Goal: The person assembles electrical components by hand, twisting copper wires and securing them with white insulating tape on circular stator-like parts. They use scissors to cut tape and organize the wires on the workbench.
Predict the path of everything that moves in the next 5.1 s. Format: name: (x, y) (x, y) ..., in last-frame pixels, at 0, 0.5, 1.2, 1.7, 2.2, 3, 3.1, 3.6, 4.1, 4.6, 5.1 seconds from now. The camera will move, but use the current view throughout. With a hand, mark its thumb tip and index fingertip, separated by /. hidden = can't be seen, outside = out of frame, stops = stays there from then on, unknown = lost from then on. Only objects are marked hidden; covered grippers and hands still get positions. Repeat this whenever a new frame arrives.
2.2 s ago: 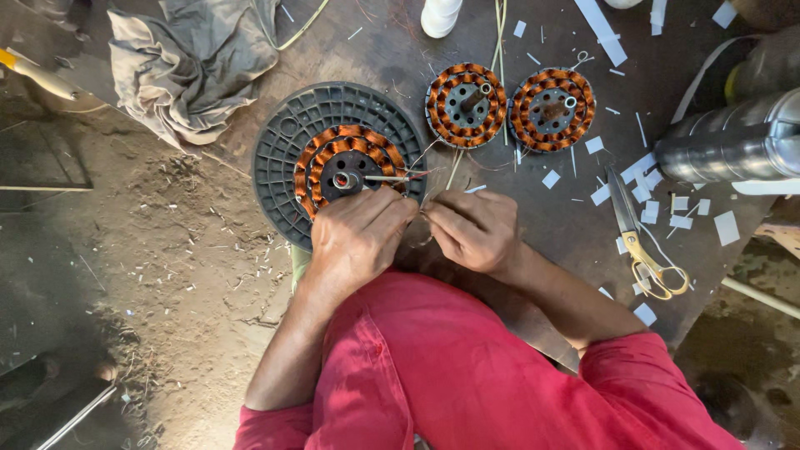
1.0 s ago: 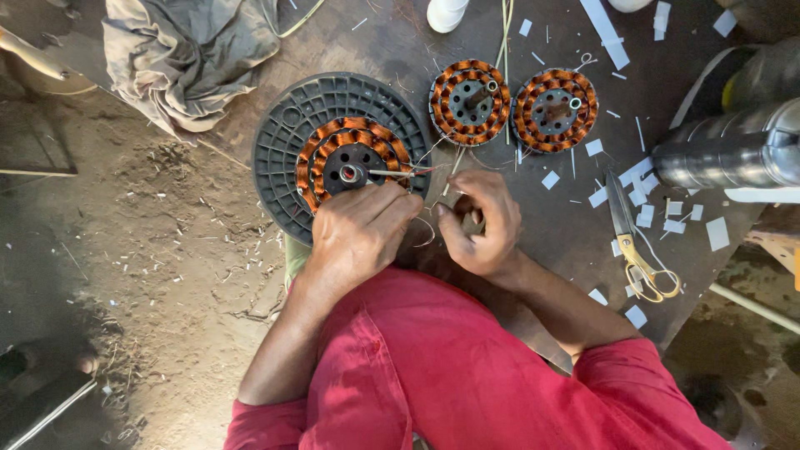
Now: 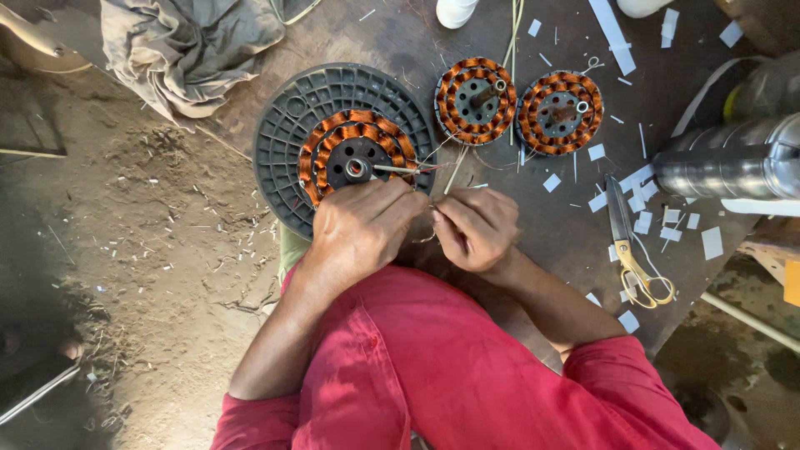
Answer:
gold-handled scissors: (628, 255) (628, 255) (628, 255) (628, 255) (628, 255) (628, 255) (628, 255) (628, 255) (617, 205) (500, 238) (497, 238)
thin copper wire ends: (430, 210) (430, 211) (431, 207) (429, 209) (430, 211) (431, 211) (430, 212) (403, 204) (430, 213) (419, 228) (416, 234)
left hand: (405, 218)/(419, 202) (406, 217)/(418, 202) (406, 219)/(419, 200) (404, 219)/(415, 202) (408, 219)/(417, 203) (407, 222)/(419, 203) (408, 222)/(419, 204) (392, 193)/(390, 184) (417, 207)/(421, 209) (415, 235)/(410, 240) (411, 240)/(404, 244)
right hand: (437, 209)/(442, 207) (434, 211)/(442, 209) (437, 205)/(443, 202) (437, 210)/(447, 205) (445, 207)/(442, 205) (436, 212)/(445, 210) (439, 212)/(441, 213) (569, 202)/(577, 192) (604, 199)/(613, 188) (459, 240)/(467, 233) (449, 239)/(446, 232)

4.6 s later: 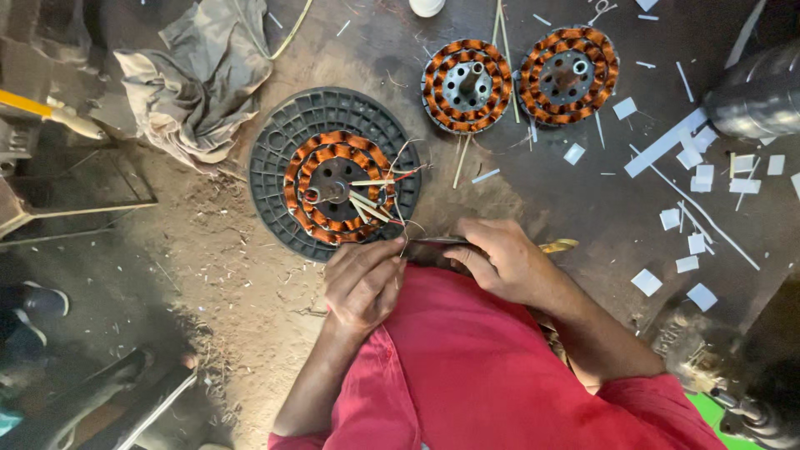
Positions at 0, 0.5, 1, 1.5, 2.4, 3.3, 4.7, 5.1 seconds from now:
gold-handled scissors: (494, 245) (491, 245) (486, 243) (497, 240) (470, 227) (460, 229) (466, 239) (502, 241)
thin copper wire ends: (405, 247) (405, 253) (406, 250) (424, 255) (398, 256) (398, 259) (419, 268) (437, 214)
left hand: (404, 254)/(395, 261) (403, 259)/(392, 265) (404, 257)/(397, 263) (416, 267)/(418, 264) (391, 290)/(395, 282) (388, 299)/(396, 286) (408, 286)/(416, 281) (440, 258)/(443, 246)
right hand: (451, 253)/(459, 244) (442, 252)/(439, 245) (433, 247)/(438, 245) (458, 253)/(449, 243) (423, 244)/(422, 235) (408, 244)/(400, 235) (429, 242)/(424, 235) (466, 233)/(451, 225)

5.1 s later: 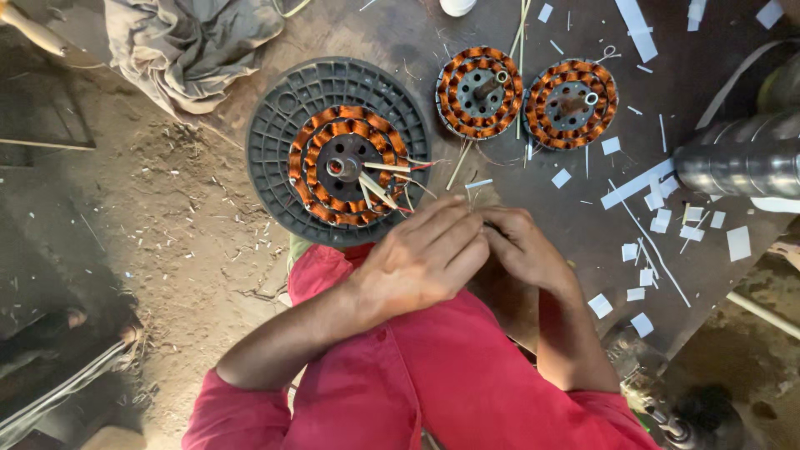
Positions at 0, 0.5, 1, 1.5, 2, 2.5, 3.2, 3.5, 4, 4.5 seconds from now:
gold-handled scissors: (515, 244) (476, 182) (461, 175) (523, 228) (542, 216) (532, 193) (515, 214) (533, 242) (527, 252) (521, 256)
thin copper wire ends: (472, 202) (459, 213) (456, 208) (492, 136) (463, 208) (444, 226) (442, 210) outside outside outside
left hand: (467, 248)/(474, 236) (449, 264)/(454, 249) (448, 259)/(452, 244) (461, 168)/(471, 155) (459, 229)/(460, 227) (444, 252)/(444, 244) (450, 241)/(448, 239) outside outside outside
right hand: (481, 230)/(466, 219) (442, 201)/(435, 194) (435, 183)/(441, 195) (485, 209)/(476, 211) (472, 218)/(460, 208) (455, 211)/(445, 204) (456, 213)/(454, 212) (466, 219)/(466, 215) (462, 222)/(467, 215) (461, 254)/(458, 238)

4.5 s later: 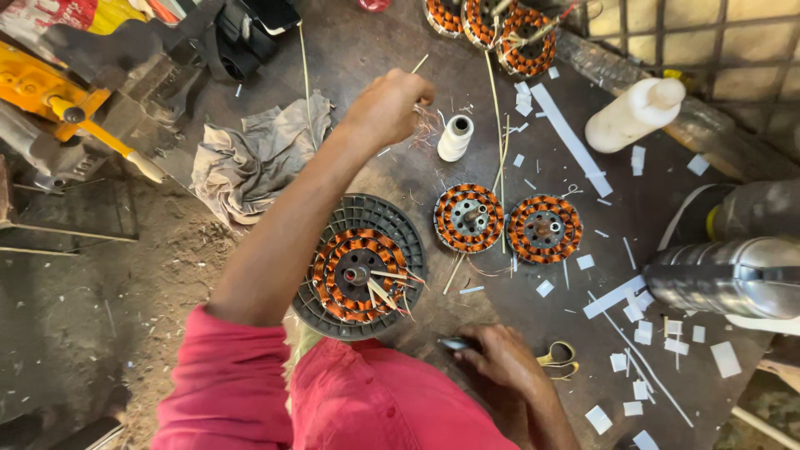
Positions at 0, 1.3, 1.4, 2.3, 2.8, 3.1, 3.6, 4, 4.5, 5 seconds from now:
gold-handled scissors: (512, 355) (473, 373) stops
black ribbed plastic disc: (355, 266) (378, 254) (375, 251) (367, 263) (350, 261) stops
copper-wound stator with sleeved leads: (359, 275) (388, 257) (385, 253) (374, 272) (354, 269) stops
thin copper wire ends: (426, 117) (349, 155) stops
left hand: (415, 114)/(431, 98) (355, 389)/(351, 373) (358, 398)/(354, 382) (316, 276)/(306, 251) (377, 333)/(373, 319) (358, 322)/(356, 312) (351, 300)/(354, 289) (354, 295)/(352, 286) (358, 297)/(357, 285) (357, 301)/(370, 287)
right hand: (460, 355)/(458, 339) (377, 197)/(384, 189) (376, 199)/(381, 197) (410, 216)/(404, 214) (392, 336)/(390, 317) (383, 312)/(381, 303) (373, 314)/(372, 301) (369, 302)/(371, 292) (383, 290)/(384, 282) (379, 296)/(380, 287)

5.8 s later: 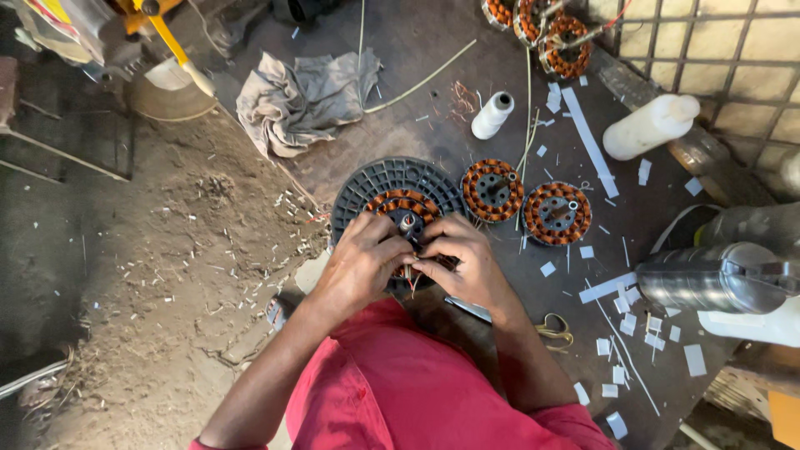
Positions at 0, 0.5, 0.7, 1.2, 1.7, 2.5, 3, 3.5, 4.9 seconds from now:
left hand: (403, 261)/(409, 250) (403, 253)/(399, 233) (405, 255)/(401, 239) (423, 266)/(424, 245) (397, 251)/(409, 239) (397, 256)/(409, 244) (398, 268)/(409, 257) (397, 269)/(409, 256) (407, 271)/(410, 258)
right hand: (414, 268)/(424, 255) (421, 280)/(423, 259) (423, 278)/(424, 262) (444, 256)/(442, 250) (424, 267)/(426, 252) (423, 265)/(425, 254) (426, 274)/(430, 263) (425, 271)/(430, 264) (427, 264)/(427, 254)

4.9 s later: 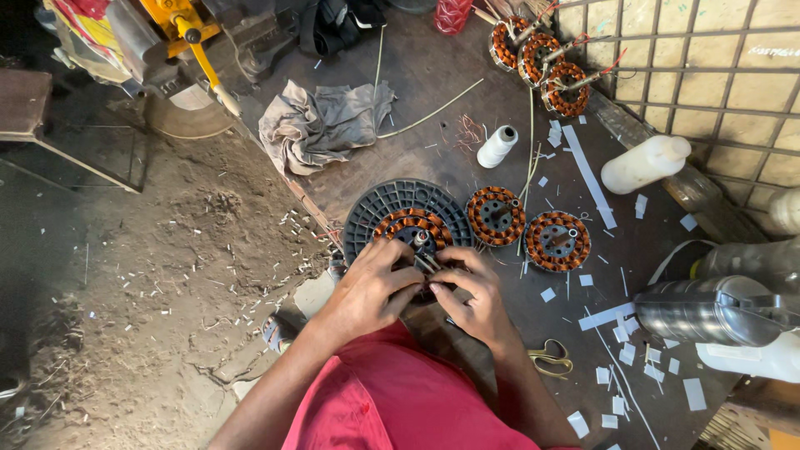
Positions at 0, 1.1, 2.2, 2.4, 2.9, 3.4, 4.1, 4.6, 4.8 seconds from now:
left hand: (417, 293)/(421, 280) (412, 272)/(414, 257) (405, 278)/(420, 267) (409, 276)/(421, 267) (417, 278)/(422, 267) (433, 290)/(447, 265) (437, 277)/(441, 262) (421, 266)/(423, 256) (423, 268)/(424, 257)
right hand: (435, 287)/(436, 278) (426, 279)/(429, 269) (429, 283)/(436, 275) (427, 284)/(435, 275) (428, 281)/(434, 270) (459, 275)/(462, 268) (452, 271)/(454, 263) (434, 279)/(435, 266) (430, 278)/(438, 267)

